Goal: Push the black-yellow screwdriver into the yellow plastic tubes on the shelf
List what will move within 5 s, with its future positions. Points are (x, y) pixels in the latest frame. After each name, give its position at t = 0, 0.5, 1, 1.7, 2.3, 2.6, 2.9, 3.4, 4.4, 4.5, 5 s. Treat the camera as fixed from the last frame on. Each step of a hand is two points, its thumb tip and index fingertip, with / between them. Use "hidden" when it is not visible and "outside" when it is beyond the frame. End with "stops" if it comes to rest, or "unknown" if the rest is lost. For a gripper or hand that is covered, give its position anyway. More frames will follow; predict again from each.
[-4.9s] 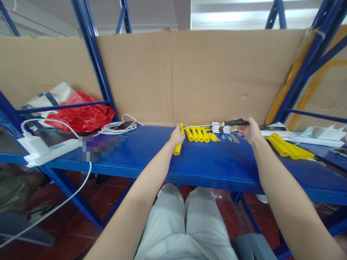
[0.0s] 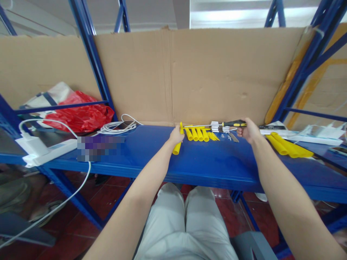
black-yellow screwdriver: (224, 124) (225, 124) (215, 129) (199, 138) (194, 141) stops
yellow T-shaped tube handle: (178, 141) (178, 141) (179, 141) (182, 137) (197, 134) (198, 134) (198, 134) (193, 137) (190, 138) (190, 138) (213, 138)
left hand: (182, 135)/(182, 128) (183, 135)/(182, 128) (183, 135)/(183, 129) (188, 132)/(189, 123) (198, 137)/(203, 129) (198, 138)/(203, 128) (199, 138)/(204, 129) (198, 135)/(202, 125) (196, 134)/(199, 124) (196, 133)/(199, 123) (222, 132)/(221, 127)

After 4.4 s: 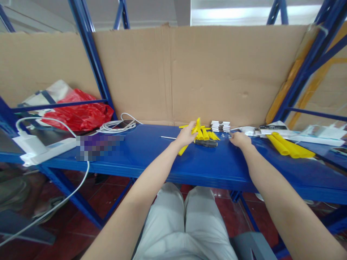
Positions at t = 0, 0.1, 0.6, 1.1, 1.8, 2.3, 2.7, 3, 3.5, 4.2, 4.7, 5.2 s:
yellow T-shaped tube handle: (190, 137) (190, 137) (213, 137) (222, 136) (178, 137) (181, 140) (193, 133) (194, 132) (194, 134) (196, 135) (200, 136) (203, 136)
thin metal blade: hidden hidden hidden hidden hidden hidden (206, 129) (206, 129) (234, 136) hidden hidden hidden
left hand: (196, 133)/(199, 123) (197, 133)/(199, 122) (223, 131)/(222, 126) (229, 131)/(231, 129) (183, 130)/(182, 120) (185, 134)/(186, 125) (193, 135)/(202, 130) (194, 137)/(204, 132) (193, 137)/(202, 133) (196, 139)/(206, 136) (196, 140)/(207, 133) (195, 138)/(204, 132)
right hand: (231, 138)/(230, 138) (231, 136)/(232, 138) (237, 132)/(235, 133) (237, 127)/(235, 129) (225, 139)/(220, 136) (223, 136)/(218, 135) (208, 127)/(209, 133) (208, 129)/(212, 133) (238, 137)/(237, 139) (221, 131)/(220, 126) (213, 132)/(207, 130) (218, 133)/(215, 132)

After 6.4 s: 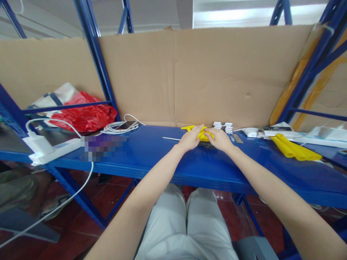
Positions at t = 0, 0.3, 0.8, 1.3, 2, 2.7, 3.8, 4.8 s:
yellow T-shaped tube handle: (201, 134) (208, 130) (216, 135) (215, 135) (190, 129) (185, 133) stops
left hand: (197, 138)/(204, 126) (200, 140)/(210, 129) (213, 154)/(218, 143) (216, 153)/(221, 142) (198, 135)/(195, 129) (191, 137)/(190, 132) (186, 136)/(189, 131) (188, 136)/(193, 133)
right hand: (204, 133)/(201, 130) (218, 123)/(216, 122) (224, 122)/(224, 121) (222, 123)/(224, 122) (210, 132)/(209, 131) (208, 136)/(206, 137) (208, 145)/(205, 142) (212, 137)/(208, 137)

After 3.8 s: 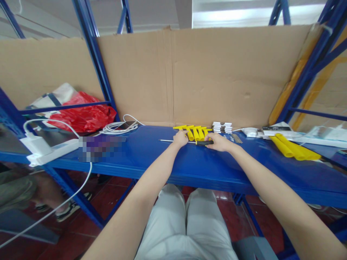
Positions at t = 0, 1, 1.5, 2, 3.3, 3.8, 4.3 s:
left hand: (185, 137)/(189, 132) (188, 136)/(192, 133) (194, 137)/(194, 135) (190, 137)/(194, 136) stops
right hand: (208, 145)/(204, 142) (212, 137)/(207, 137) (207, 137)/(203, 137) (207, 137)/(203, 137) unknown

